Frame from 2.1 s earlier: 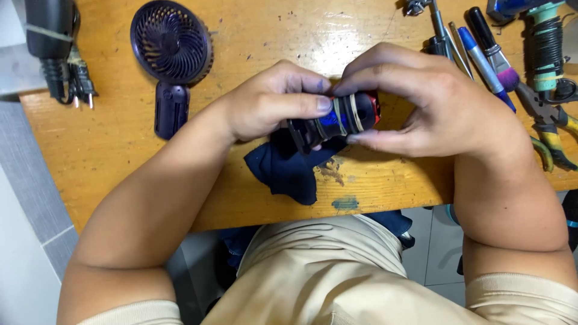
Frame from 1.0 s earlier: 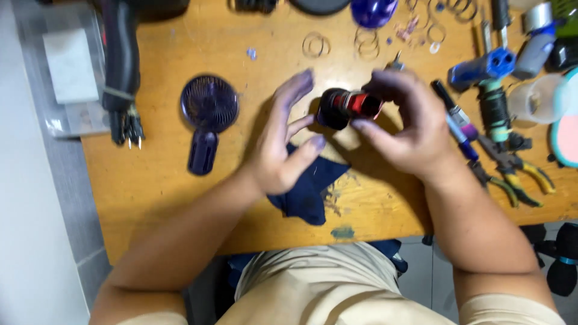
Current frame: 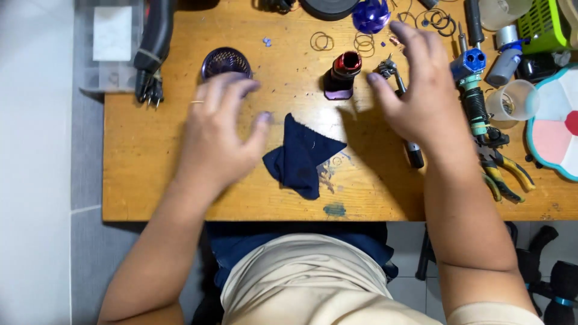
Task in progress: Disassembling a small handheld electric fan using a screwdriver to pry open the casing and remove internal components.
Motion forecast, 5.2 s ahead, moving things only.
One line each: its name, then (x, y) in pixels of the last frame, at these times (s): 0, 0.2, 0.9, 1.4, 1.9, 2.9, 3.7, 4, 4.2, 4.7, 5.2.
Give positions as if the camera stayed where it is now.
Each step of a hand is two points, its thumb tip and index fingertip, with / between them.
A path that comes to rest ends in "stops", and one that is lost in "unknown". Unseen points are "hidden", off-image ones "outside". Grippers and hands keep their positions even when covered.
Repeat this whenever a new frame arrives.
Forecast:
purple handheld fan: (226, 67) (226, 88) (233, 86) (323, 75) (323, 104) (317, 94) (291, 79) (294, 83) (296, 82) (302, 85) (317, 89)
screwdriver with black handle: (400, 86) (400, 86) (400, 86) (400, 86) (400, 86) (440, 61) (340, 133) (339, 129) (340, 122) (341, 116) (347, 122)
left hand: (266, 115)/(255, 83) (225, 107)/(195, 79) (244, 115)/(227, 96) (322, 105)/(330, 87) (327, 137)/(334, 133) (310, 116)/(337, 111) (278, 92)/(299, 114) (280, 94)/(309, 116) (281, 95)/(309, 111) (290, 98)/(306, 108) (303, 105)/(305, 119)
right hand: (371, 77)/(393, 22) (352, 113)/(378, 40) (315, 74)/(327, 15) (318, 130)/(326, 88) (420, 72)/(425, 73) (438, 48)/(436, 53) (343, 144)/(346, 130) (339, 139)/(345, 120) (341, 129)/(344, 117) (345, 123)/(346, 114) (359, 129)/(355, 117)

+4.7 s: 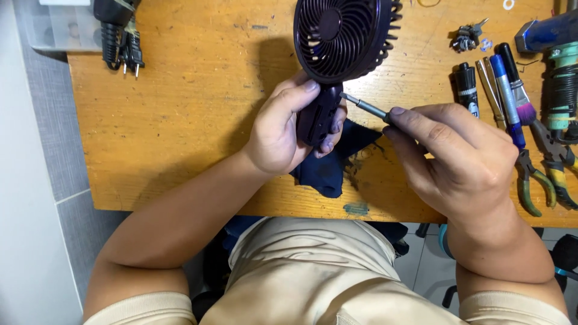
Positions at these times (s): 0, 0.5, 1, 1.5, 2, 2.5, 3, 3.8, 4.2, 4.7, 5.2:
purple handheld fan: (336, 65) (358, 72) (358, 74) (358, 75) (358, 73) (357, 68) (344, 58) (334, 58) (334, 57) (341, 59) (340, 61)
screwdriver with black handle: (388, 118) (393, 122) (392, 121) (390, 122) (390, 119) (394, 118) (404, 121) (375, 132) stops
left hand: (317, 84)/(338, 97) (335, 96)/(335, 113) (335, 95)/(334, 112) (335, 95)/(332, 112) (337, 94)/(340, 108) (336, 89)/(340, 103) (324, 76)/(338, 96) (318, 73)/(338, 88) (319, 73)/(336, 87) (328, 80)/(336, 96) (328, 81)/(334, 98)
right hand: (390, 121)/(395, 113) (405, 128)/(403, 113) (403, 126)/(400, 116) (400, 130)/(397, 117) (402, 129)/(399, 118) (402, 126)/(401, 112) (408, 126)/(409, 113) (381, 138)/(385, 123) stops

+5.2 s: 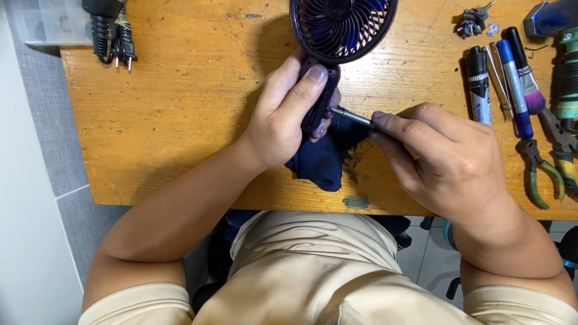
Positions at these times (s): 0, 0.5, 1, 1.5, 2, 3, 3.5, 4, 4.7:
purple handheld fan: (334, 50) (336, 53) (339, 52) (341, 49) (336, 51) (350, 39) (331, 48) (333, 44) (316, 39)
screwdriver with black handle: (370, 124) (371, 123) (373, 120) (376, 120) (399, 120) (404, 117) (387, 149) (383, 141) (382, 131)
left hand: (321, 71)/(328, 89) (326, 74)/(327, 96) (328, 74)/(333, 87) (330, 70)/(334, 88) (311, 65)/(342, 79) (324, 64)/(348, 78) (300, 64)/(359, 75) (307, 60)/(362, 60) (299, 62)/(339, 40)
right hand: (375, 131)/(382, 118) (376, 131)/(382, 118) (377, 126)/(383, 115) (383, 128)/(383, 116) (390, 129)/(398, 107) (406, 126)/(413, 108) (387, 150)/(396, 134) (388, 139)/(396, 130) (383, 135)/(392, 122)

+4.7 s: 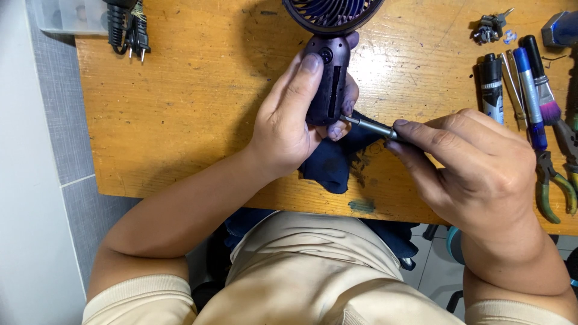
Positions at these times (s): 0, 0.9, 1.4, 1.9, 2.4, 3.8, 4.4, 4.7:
purple handheld fan: (331, 38) (328, 36) (326, 15) (292, 23) (278, 23) (259, 31) (267, 30) (267, 29)
screwdriver with black handle: (392, 134) (391, 135) (431, 132) (428, 125) (420, 117) (415, 118) (410, 114) (409, 115)
left hand: (312, 60)/(354, 41) (306, 59)/(351, 39) (329, 88)/(350, 37) (331, 79)/(351, 42) (333, 89)/(342, 53) (339, 82)/(340, 50) (336, 78)/(335, 43) (335, 78)/(333, 40)
right hand: (393, 139)/(404, 125) (391, 142)/(397, 131) (435, 138)/(433, 123) (439, 131)/(432, 112) (422, 121)/(428, 103) (414, 123)/(419, 112) (404, 125)/(414, 109) (406, 125)/(412, 110)

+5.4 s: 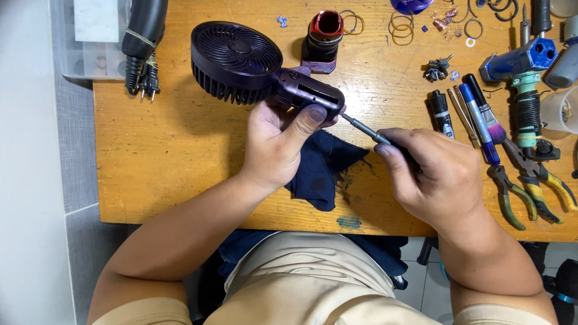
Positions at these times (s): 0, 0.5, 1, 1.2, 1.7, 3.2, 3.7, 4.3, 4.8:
purple handheld fan: (260, 74) (261, 73) (254, 80) (257, 81) (258, 85) (284, 71) (281, 71) (315, 74) (320, 74)
screwdriver with black handle: (382, 140) (383, 139) (380, 141) (381, 141) (378, 140) (388, 143) (393, 151) (379, 142) (376, 135)
left hand: (320, 111)/(319, 90) (321, 112)/(320, 86) (323, 114)/(303, 73) (324, 115)/(305, 74) (327, 118)/(304, 75) (314, 114)/(326, 83) (330, 123)/(333, 88) (346, 130)/(329, 127) (338, 121)/(316, 105)
right hand: (382, 145)/(382, 136) (381, 144)/(384, 135) (377, 147)/(382, 136) (378, 145)/(384, 138) (375, 143)/(381, 137) (387, 146)/(389, 138) (395, 156)/(392, 149) (395, 155)/(384, 135) (387, 146)/(382, 130)

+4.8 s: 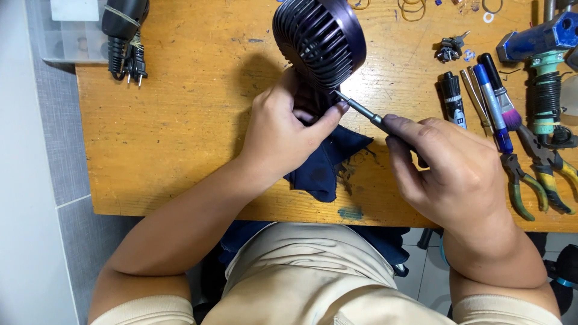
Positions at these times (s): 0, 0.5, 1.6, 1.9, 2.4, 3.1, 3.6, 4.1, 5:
purple handheld fan: (320, 54) (329, 58) (326, 71) (317, 71) (308, 70) (327, 66) (325, 63) (315, 78) (347, 85)
purple fan grille cover with handle shell: hidden hidden (338, 65) (388, 46) (392, 42) (385, 60) (386, 60) (385, 52) (431, 6)
screwdriver with black handle: (381, 123) (375, 123) (416, 103) (474, 72) (448, 55) (437, 75) (436, 83) (413, 42) (479, 27)
left hand: (339, 107)/(315, 89) (340, 110)/(317, 83) (355, 133)/(365, 89) (346, 129)/(364, 90) (326, 128)/(349, 98) (337, 125)/(353, 125) (340, 118)/(353, 97) (292, 120)/(291, 120) outside
right hand: (393, 135)/(387, 118) (384, 132)/(385, 126) (366, 140)/(382, 111) (402, 115)/(433, 120) (424, 94)/(436, 97) (407, 98)/(430, 107) (402, 100)/(405, 87) (372, 94)/(418, 81) (438, 56)/(456, 62)

